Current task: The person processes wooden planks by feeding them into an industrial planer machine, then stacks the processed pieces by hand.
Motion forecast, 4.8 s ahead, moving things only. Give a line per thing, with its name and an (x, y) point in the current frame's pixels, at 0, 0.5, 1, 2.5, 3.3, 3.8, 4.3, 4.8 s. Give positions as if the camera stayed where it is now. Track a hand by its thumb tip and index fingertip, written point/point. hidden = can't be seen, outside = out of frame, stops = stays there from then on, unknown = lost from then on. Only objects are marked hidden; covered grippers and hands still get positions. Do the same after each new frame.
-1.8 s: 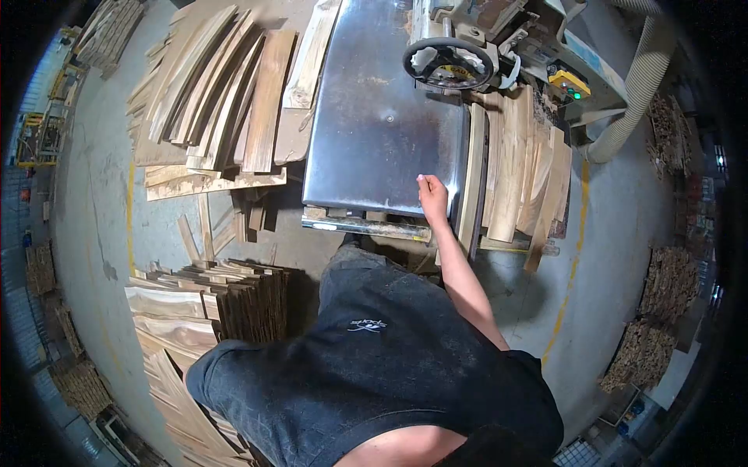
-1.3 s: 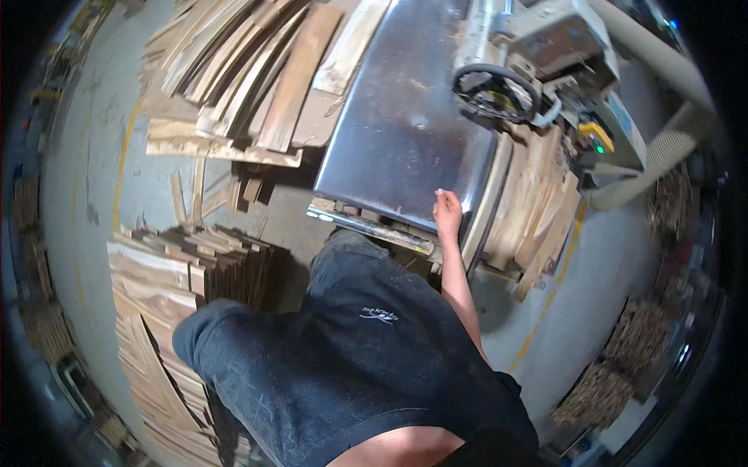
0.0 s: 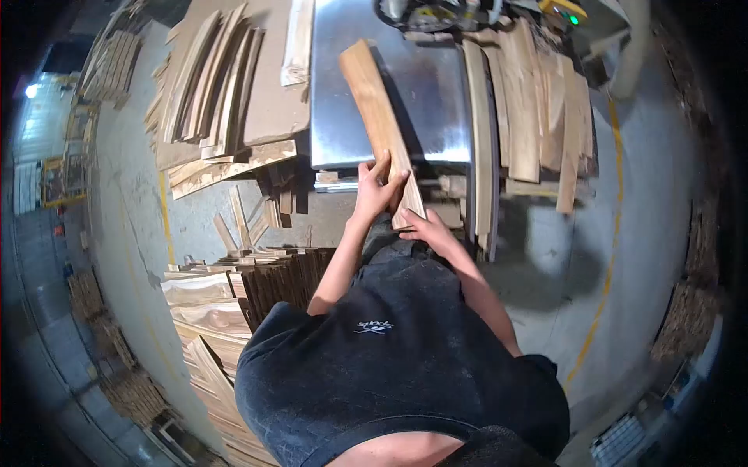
reddish-brown narrow plank: (380, 126) (435, 132) (433, 110) (418, 38) stops
left hand: (403, 175)/(385, 152) (444, 176)/(435, 146) (440, 150)/(430, 122) (338, 303)/(341, 287) (348, 269)/(355, 250) (359, 282)/(366, 261) (358, 276)/(366, 254) (282, 86)/(271, 74)
right hand: (406, 209)/(399, 208) (442, 207)/(449, 197) (437, 183)/(449, 165) (430, 105)/(433, 98) (436, 105)/(434, 103) (434, 104)/(434, 102) (435, 104)/(434, 102) (438, 113)/(437, 109)

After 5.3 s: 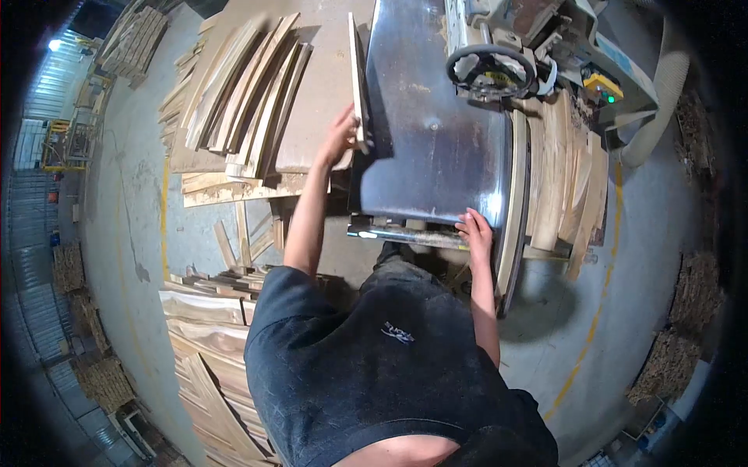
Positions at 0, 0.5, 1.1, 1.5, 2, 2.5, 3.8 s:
whitish narrow plank: (358, 82) (465, 196) (485, 159) (493, 141) (490, 129) hidden hidden
pale wavy-grained plank: hidden hidden (285, 109) (285, 109) (284, 96) (320, 84) (489, 234)
wide tapered tan plank: hidden hidden hidden hidden (269, 95) (290, 135) (300, 128)
left hand: (360, 123)/(356, 106) (458, 270)/(457, 233) (496, 199)/(491, 173) (467, 145)/(469, 125) (268, 144)/(264, 127) (334, 142)/(322, 114) (460, 260)/(462, 247)
right hand: (468, 216)/(467, 209) (435, 287)/(435, 284) (479, 218)/(466, 225) (484, 173)/(473, 183) (481, 131)/(473, 141) (461, 200)/(455, 199) (473, 309)/(491, 285)

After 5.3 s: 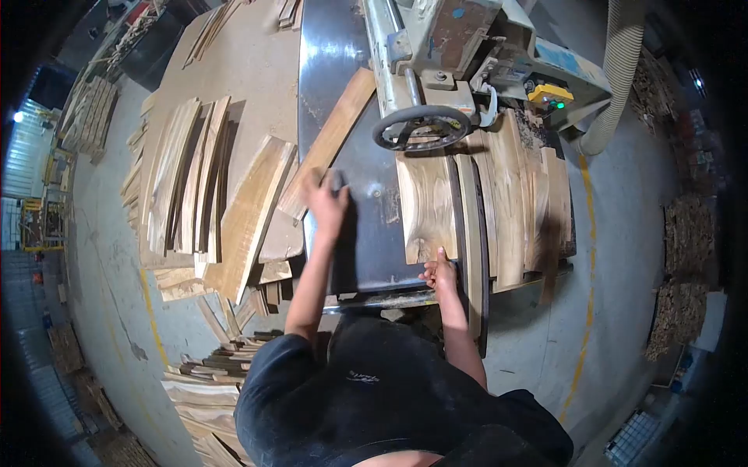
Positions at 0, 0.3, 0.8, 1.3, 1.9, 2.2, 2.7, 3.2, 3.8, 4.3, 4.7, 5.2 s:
reddish-brown narrow plank: (330, 140) (334, 135) (332, 152) (367, 233) (427, 229) (425, 201) (440, 188) (448, 166) hidden hidden hidden hidden
pale wavy-grained plank: (427, 208) (428, 208) (428, 186) (431, 175) stops
wide tapered tan plank: (249, 216) (249, 216) (249, 216) (249, 216) (249, 216) (249, 216) (249, 216) (249, 216) (241, 240) (290, 231) (373, 268) (404, 267)
left hand: (348, 189)/(335, 175) (317, 198)/(309, 185) (348, 230)/(327, 217) (393, 305)/(390, 286) (451, 299)/(448, 277) (450, 242)/(447, 221) (318, 196)/(309, 179) (236, 425)/(262, 427) (268, 261)/(251, 236) (312, 293)/(301, 276) (379, 316)/(358, 299) (404, 322)/(379, 296)
right hand: (442, 247)/(427, 266) (442, 245)/(432, 264) (436, 201)/(425, 215) (397, 316)/(404, 288) (441, 322)/(432, 322) (440, 272)/(428, 284) (438, 216)/(428, 228) (424, 182)/(420, 187) (416, 210)/(413, 212) (362, 322)/(363, 292) (419, 333)/(423, 306) (430, 337)/(435, 314)

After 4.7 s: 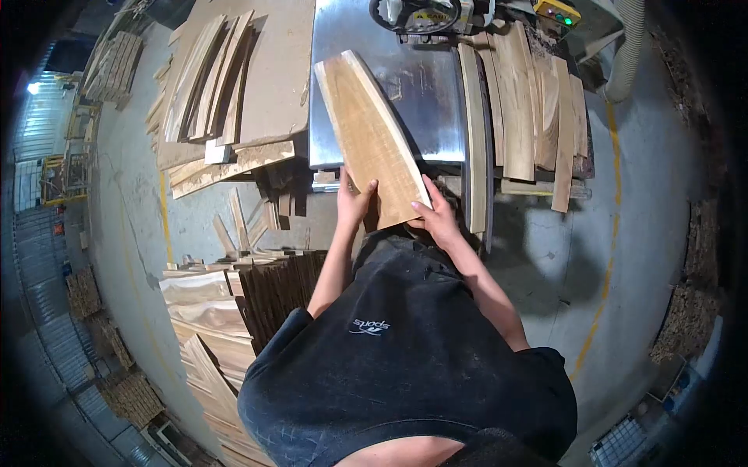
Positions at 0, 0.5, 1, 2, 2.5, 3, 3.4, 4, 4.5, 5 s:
pale wavy-grained plank: (426, 45) (426, 45) (426, 45) (426, 45) (336, 41) (410, 121) (447, 123) (434, 74) (447, 69) hidden
wide tapered tan plank: (372, 140) (403, 140) (420, 142) (421, 72) (418, 50) stops
wide cream and tan striped plank: hidden hidden hidden hidden hidden hidden hidden hidden (172, 59) (185, 78)
left hand: (372, 183)/(352, 164) (396, 190)/(371, 156) (425, 172)/(410, 144) (345, 33)/(336, 29) (363, 105)/(348, 95) (415, 217)/(405, 176) (432, 206)/(430, 155) (426, 114)/(421, 76) (232, 33)/(226, 31) (184, 81)/(174, 91)
right hand: (413, 205)/(421, 179) (427, 220)/(436, 199) (437, 223)/(425, 218) (445, 103)/(431, 118) (406, 88)/(404, 89) (416, 214)/(420, 190) (434, 215)/(441, 193) (429, 144)/(435, 112) (456, 90)/(455, 78) (439, 84)/(455, 81)

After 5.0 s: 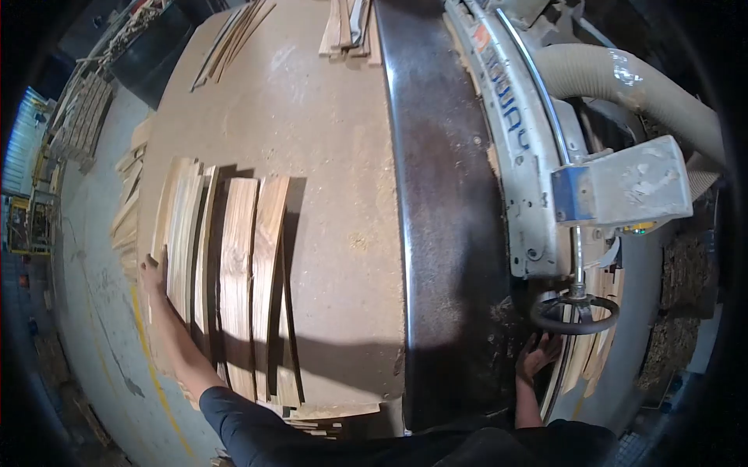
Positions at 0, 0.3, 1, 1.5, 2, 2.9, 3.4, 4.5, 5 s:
wide tapered tan plank: (544, 327) (544, 327) (544, 327) (544, 327) (544, 327) (544, 327) (544, 327) (526, 417) (542, 405)
wide cream and tan striped plank: (164, 239) (172, 247) (240, 346) outside (519, 440) (554, 381) (550, 354) hidden hidden
light brown rectangular plank: hidden hidden (299, 315) (330, 393) (330, 393) (330, 393) (287, 384) (300, 380) (300, 380)
wide pale plank with oval knot: (206, 257) (209, 263) (325, 299) (328, 343) stops
curved plank with dark knot: hidden hidden (287, 332) (269, 378) stops
pinkish grained plank: (237, 274) (237, 274) (368, 268) (385, 322) stops
pinkish narrow plank: (267, 269) (267, 269) (391, 251) (401, 294) stops
left hand: (165, 250)/(150, 255) (166, 251)/(160, 258) (246, 335)/(240, 334) outside/(378, 463) (512, 415)/(508, 404) (553, 337)/(549, 332) (346, 363)/(302, 364) (503, 421)/(488, 410) (513, 409)/(512, 397)
right hand: (536, 335)/(548, 329) (537, 335)/(544, 330) (533, 343)/(538, 336) outside/(461, 458) (500, 443)/(496, 439) (528, 368)/(514, 382) (537, 329)/(525, 342) (496, 453)/(513, 431) (518, 430)/(517, 422)

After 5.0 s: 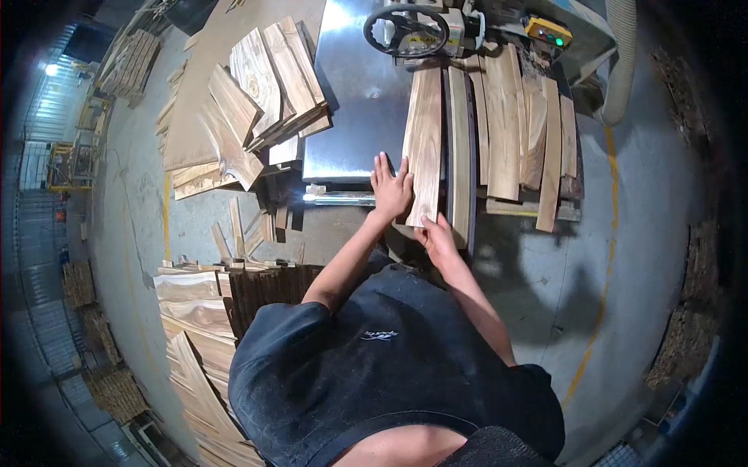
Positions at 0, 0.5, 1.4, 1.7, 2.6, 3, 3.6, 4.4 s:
wide tapered tan plank: (423, 146) (422, 113) (420, 86) (412, 69) hidden hidden hidden hidden
light brown rectangular plank: (235, 103) (235, 103) (225, 96) (227, 103) (401, 156) (419, 117) (415, 89) (412, 61)
wide pale plank with oval knot: (257, 79) (257, 79) (257, 79) (257, 79) (257, 79) (257, 79) (254, 78) (352, 151)
left hand: (409, 176)/(404, 158) (421, 120)/(420, 105) (246, 99)/(234, 106) (250, 105)/(244, 116) (383, 212)/(370, 181) (412, 157)/(396, 130) (290, 87)/(255, 84) (351, 205)/(327, 172)
right hand: (423, 217)/(423, 208) (432, 190)/(419, 208) (429, 99)/(417, 111) (385, 140)/(379, 147) (402, 232)/(397, 232) (428, 180)/(417, 192) (434, 115)/(425, 126) (380, 219)/(375, 218)

